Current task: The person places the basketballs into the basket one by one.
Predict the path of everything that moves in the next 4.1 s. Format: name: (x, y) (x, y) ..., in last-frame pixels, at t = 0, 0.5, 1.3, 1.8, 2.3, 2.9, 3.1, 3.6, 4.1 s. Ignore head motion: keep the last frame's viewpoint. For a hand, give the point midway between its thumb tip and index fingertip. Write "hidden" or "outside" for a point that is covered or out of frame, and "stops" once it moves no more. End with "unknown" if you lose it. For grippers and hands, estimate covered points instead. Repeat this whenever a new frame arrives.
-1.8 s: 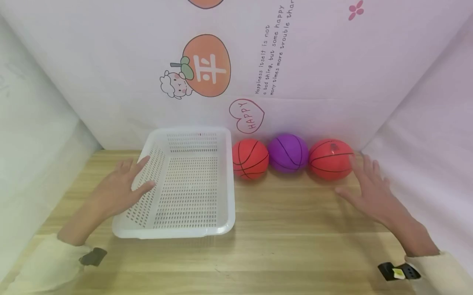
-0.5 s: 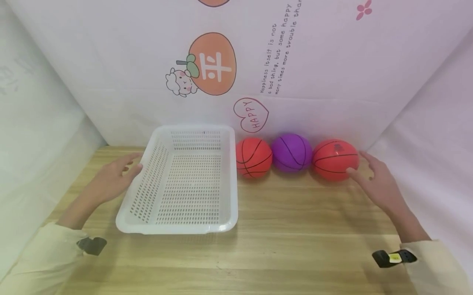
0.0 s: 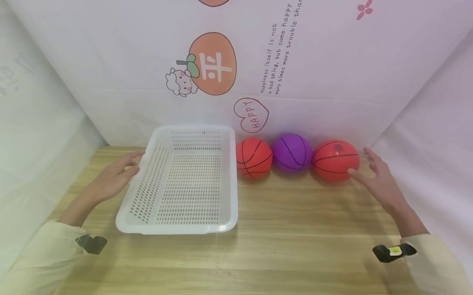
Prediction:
red basketball with logo: (336, 160) (336, 160) (336, 160) (336, 160) (336, 160) (338, 161) (342, 159) (345, 157) (344, 152)
right hand: (364, 158) (368, 152) (360, 150) (350, 149) (349, 152) (351, 151) (356, 150) (361, 149) (360, 143)

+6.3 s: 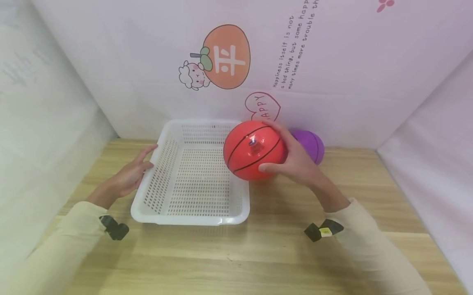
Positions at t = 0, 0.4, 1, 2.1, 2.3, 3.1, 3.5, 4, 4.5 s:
red basketball with logo: (254, 151) (243, 157) (227, 167) (205, 182) (203, 184) (204, 192) stops
right hand: (264, 142) (251, 149) (234, 160) (208, 179) (206, 180) (204, 190) (203, 192) (205, 185) (219, 168)

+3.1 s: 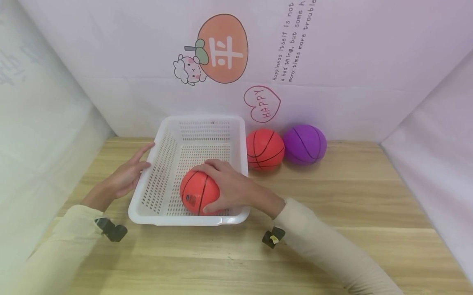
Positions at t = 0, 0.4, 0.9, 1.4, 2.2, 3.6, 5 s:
right hand: (202, 190) (202, 192) (203, 185) (217, 167) (247, 155) (291, 144) (322, 142)

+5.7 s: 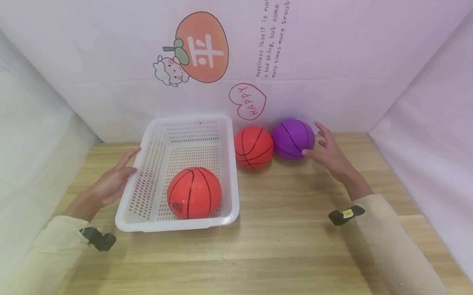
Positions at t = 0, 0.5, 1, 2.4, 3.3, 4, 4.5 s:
purple basketball: (293, 139) (293, 139) (293, 139) (298, 140) (307, 128) (306, 125) (296, 126)
right hand: (315, 136) (316, 135) (311, 133) (309, 132) (320, 121) (319, 115) (307, 116)

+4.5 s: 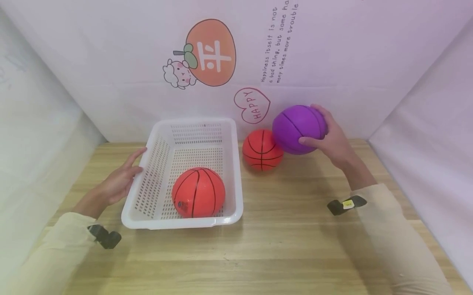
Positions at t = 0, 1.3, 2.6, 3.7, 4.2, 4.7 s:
purple basketball: (299, 129) (263, 128) (225, 131) (206, 137) (202, 139) (202, 141)
right hand: (310, 121) (271, 120) (233, 122) (214, 130) (207, 132) (202, 137)

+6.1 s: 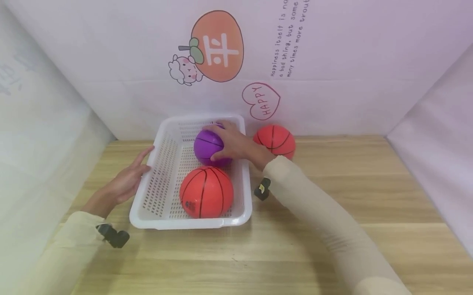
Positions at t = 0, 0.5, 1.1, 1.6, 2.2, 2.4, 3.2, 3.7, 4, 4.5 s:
right hand: (211, 144) (215, 131) (234, 126) (255, 120) (269, 126) (273, 130) (292, 133) (296, 138) (294, 138) (285, 138)

